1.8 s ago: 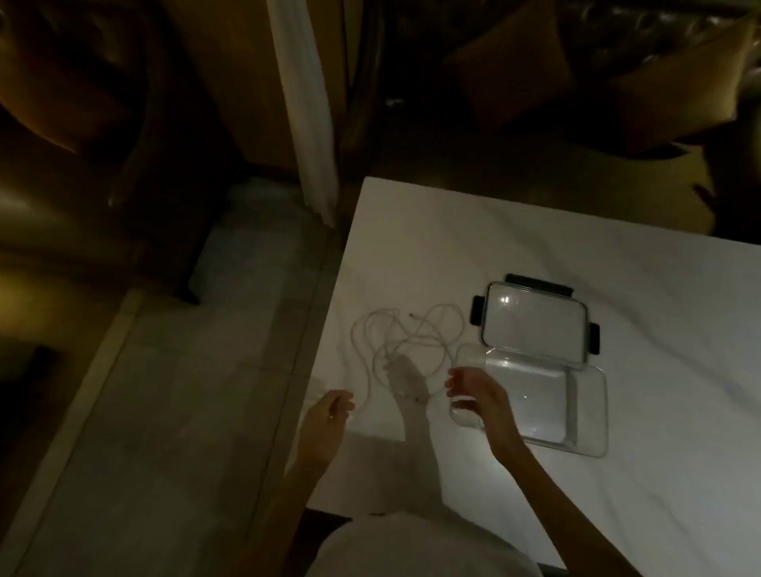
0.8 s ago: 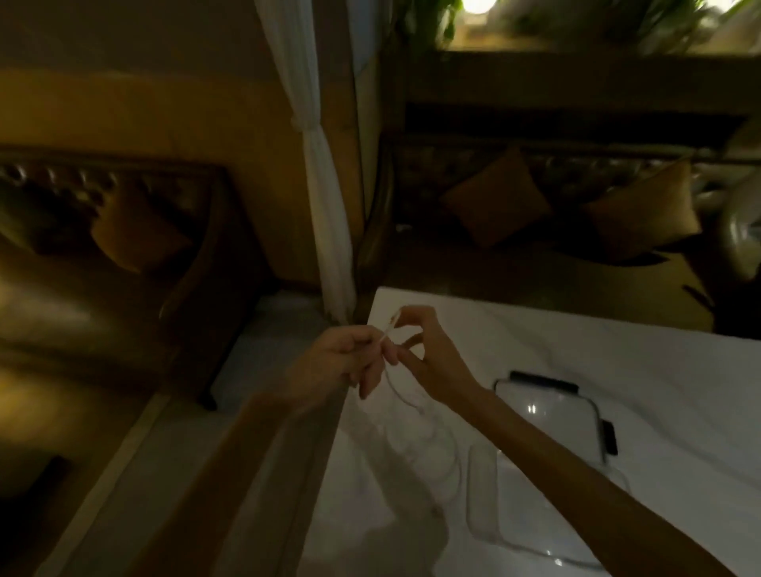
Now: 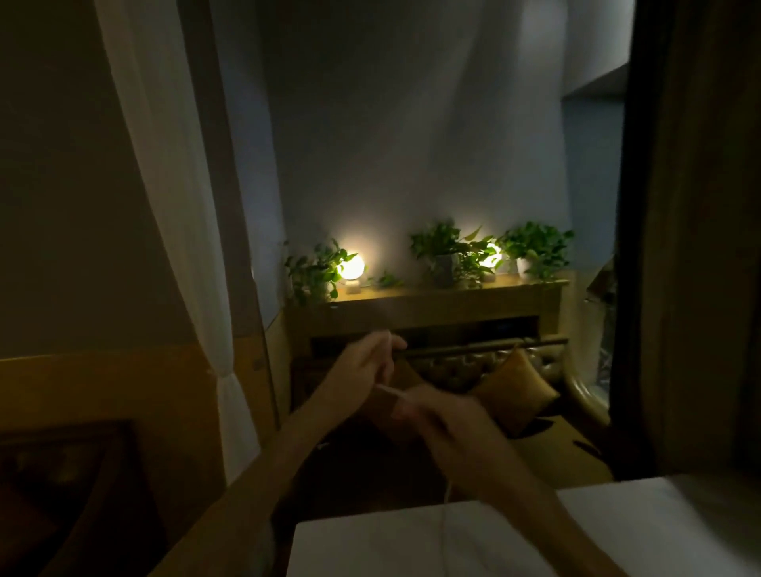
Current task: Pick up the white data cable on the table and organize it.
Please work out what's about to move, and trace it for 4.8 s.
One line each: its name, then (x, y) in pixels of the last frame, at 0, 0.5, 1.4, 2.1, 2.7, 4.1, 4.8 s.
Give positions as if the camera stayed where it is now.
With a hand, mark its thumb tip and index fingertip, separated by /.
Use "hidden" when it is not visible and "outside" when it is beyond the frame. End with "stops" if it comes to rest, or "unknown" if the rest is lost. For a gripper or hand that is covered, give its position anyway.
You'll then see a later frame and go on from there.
white data cable: (391, 389) (411, 334) (435, 376) (434, 344) (427, 342) (422, 361) (443, 393)
left hand: (387, 336)/(402, 349) (390, 282)/(426, 299) (437, 322)/(470, 347) (422, 322)/(454, 346) (416, 318)/(450, 347) (403, 331)/(445, 342) (451, 363)/(472, 391)
right hand: (406, 411)/(389, 414) (413, 403)/(396, 399) (433, 341)/(446, 318) (430, 318)/(431, 322) (436, 316)/(428, 327) (441, 337)/(435, 344) (462, 364)/(442, 346)

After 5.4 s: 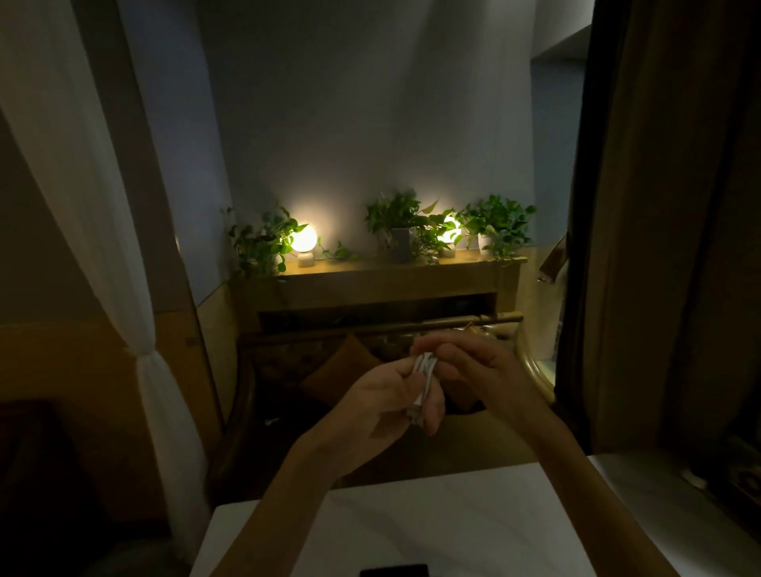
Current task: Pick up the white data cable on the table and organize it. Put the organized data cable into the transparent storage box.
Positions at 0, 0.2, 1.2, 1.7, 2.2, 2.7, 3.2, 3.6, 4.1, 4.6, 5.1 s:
white data cable: (421, 383) (441, 392) (444, 389) (431, 387) (452, 404) (432, 401) (431, 391) (421, 402) (433, 410) (431, 439) outside
left hand: (423, 371)/(453, 383) (436, 368)/(464, 392) (419, 369)/(424, 368) (436, 373)/(421, 350) (441, 389)/(449, 383) (419, 388)/(423, 366) (415, 372)/(431, 359) (406, 372)/(416, 361) (418, 387)/(428, 380) (412, 424)/(418, 418) outside
right hand: (442, 347)/(417, 340) (461, 367)/(436, 356) (450, 395)/(441, 354) (440, 370)/(427, 348) (459, 380)/(445, 359) (450, 375)/(436, 358) (440, 412)/(434, 375) (445, 398)/(433, 376) (456, 395)/(447, 380) (457, 435)/(445, 427) outside

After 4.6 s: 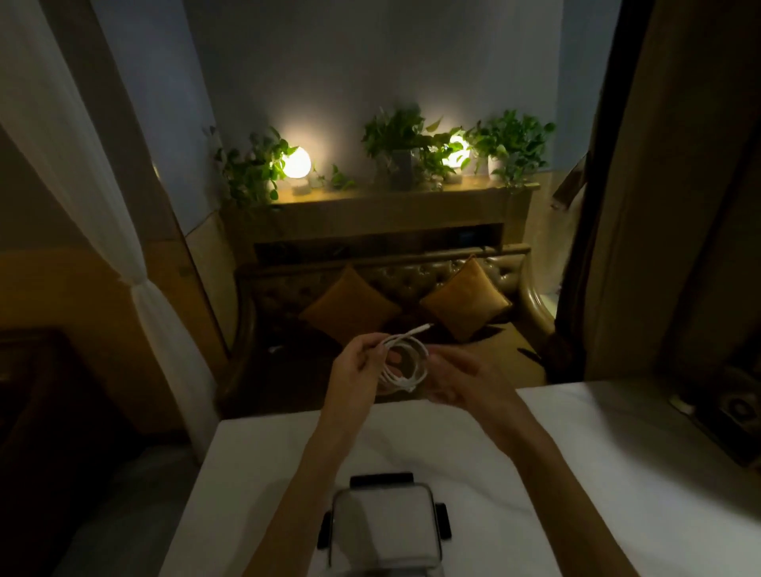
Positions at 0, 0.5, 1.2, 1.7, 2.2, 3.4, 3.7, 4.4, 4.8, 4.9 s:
white data cable: (403, 362) outside (352, 558) (351, 508) (366, 515) (367, 507) (374, 502) outside outside outside
left hand: (384, 346)/(391, 341) outside (339, 540)/(347, 529) (332, 493)/(343, 481) (348, 489)/(354, 483) (351, 487)/(357, 478) (356, 484)/(365, 476) outside outside outside
right hand: (430, 358)/(419, 350) outside (371, 535)/(365, 522) (370, 493)/(366, 485) (374, 507)/(364, 502) (366, 504)/(372, 502) (371, 490)/(376, 474) outside outside outside

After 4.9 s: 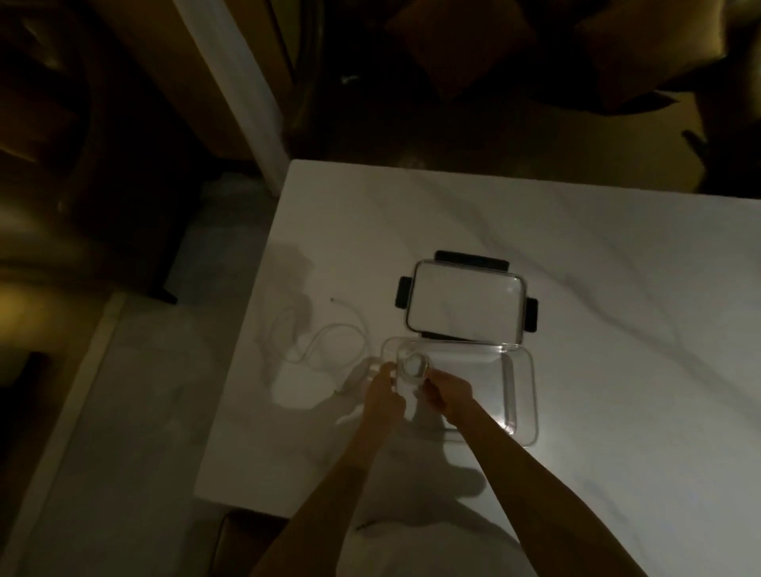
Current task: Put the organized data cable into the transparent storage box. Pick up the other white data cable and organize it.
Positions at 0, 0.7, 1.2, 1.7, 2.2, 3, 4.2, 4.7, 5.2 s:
white data cable: (319, 338) (319, 338) (335, 347) (277, 267) hidden hidden hidden hidden hidden
left hand: (394, 392)/(394, 376) (348, 380)/(356, 374) (337, 325)/(341, 313) (290, 219)/(290, 228) unknown
right hand: (427, 375)/(425, 383) (430, 342)/(425, 341) (357, 311)/(360, 309) (304, 202)/(295, 198) outside unknown

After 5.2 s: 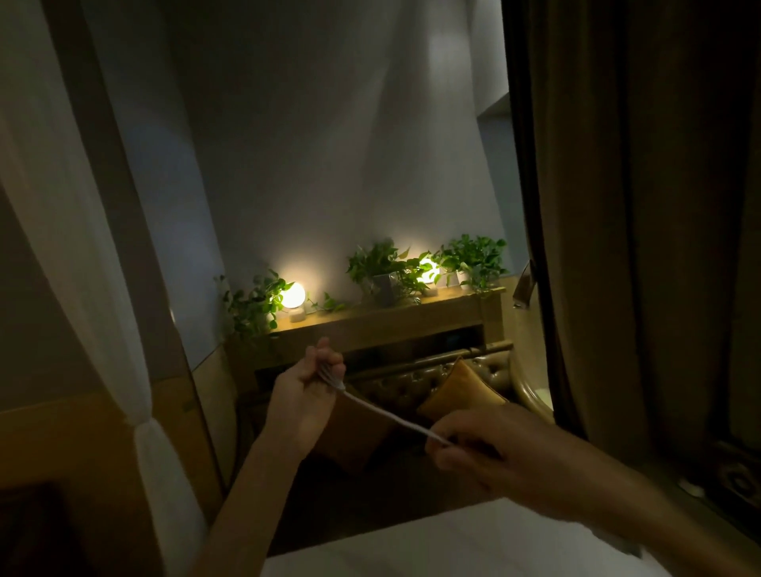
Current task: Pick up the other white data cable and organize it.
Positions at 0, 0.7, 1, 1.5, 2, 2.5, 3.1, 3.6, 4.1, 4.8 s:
white data cable: (339, 384) (355, 346) (385, 441) (350, 446) (362, 455) (349, 452) (358, 470) (364, 486) (370, 463) (368, 481)
left hand: (317, 349)/(333, 341) (366, 335)/(385, 344) (371, 397)/(414, 444) (319, 398)/(341, 432) (348, 431)/(355, 435) (332, 443)/(339, 417) (345, 456)/(356, 442) (361, 496)/(370, 470) (362, 446)/(362, 446) (360, 460)/(363, 444)
right hand: (437, 455)/(419, 455) (376, 425)/(355, 416) (387, 404)/(391, 371) (347, 455)/(348, 433) (372, 440)/(368, 422) (367, 440)/(363, 419) (372, 446)/(367, 435) (369, 458)/(361, 443) (379, 475)/(384, 446) (392, 447)/(381, 451)

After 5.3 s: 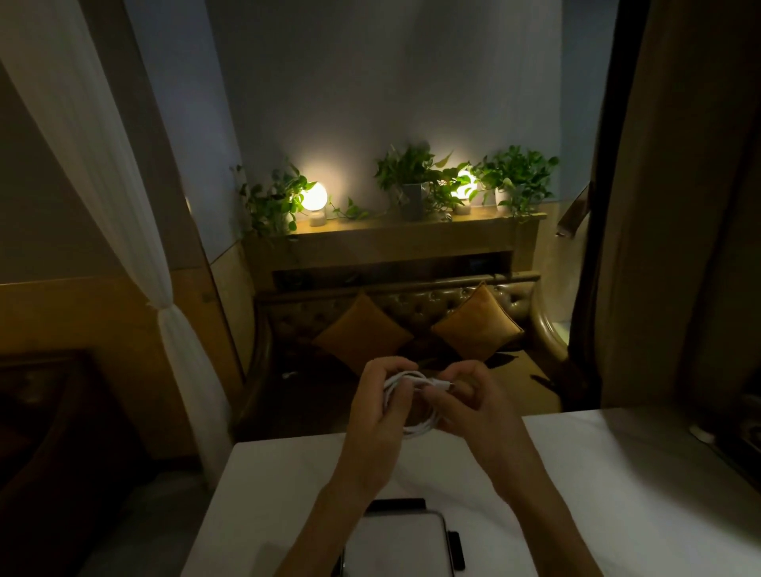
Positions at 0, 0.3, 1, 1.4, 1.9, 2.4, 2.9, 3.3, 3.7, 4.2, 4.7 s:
white data cable: (411, 402) (427, 400) (405, 407) (398, 411) (404, 422) (403, 427) (392, 420) (392, 423) (407, 434) stops
left hand: (409, 381)/(416, 369) (402, 384)/(403, 386) (402, 389)/(392, 362) (409, 398)/(383, 345) (409, 405)/(411, 382) (406, 420)/(407, 402) (396, 415)/(397, 399) (393, 422)/(390, 407) (387, 418)/(398, 404) (377, 409)/(393, 401) (380, 430)/(394, 411)
right hand: (431, 391)/(436, 378) (441, 387)/(452, 374) (406, 402)/(417, 392) (408, 401)/(398, 377) (419, 403)/(421, 388) (455, 398)/(445, 397) (465, 403)/(459, 392) (397, 423)/(396, 404) (416, 424)/(414, 410) (409, 414)/(392, 399) (412, 409)/(393, 404)

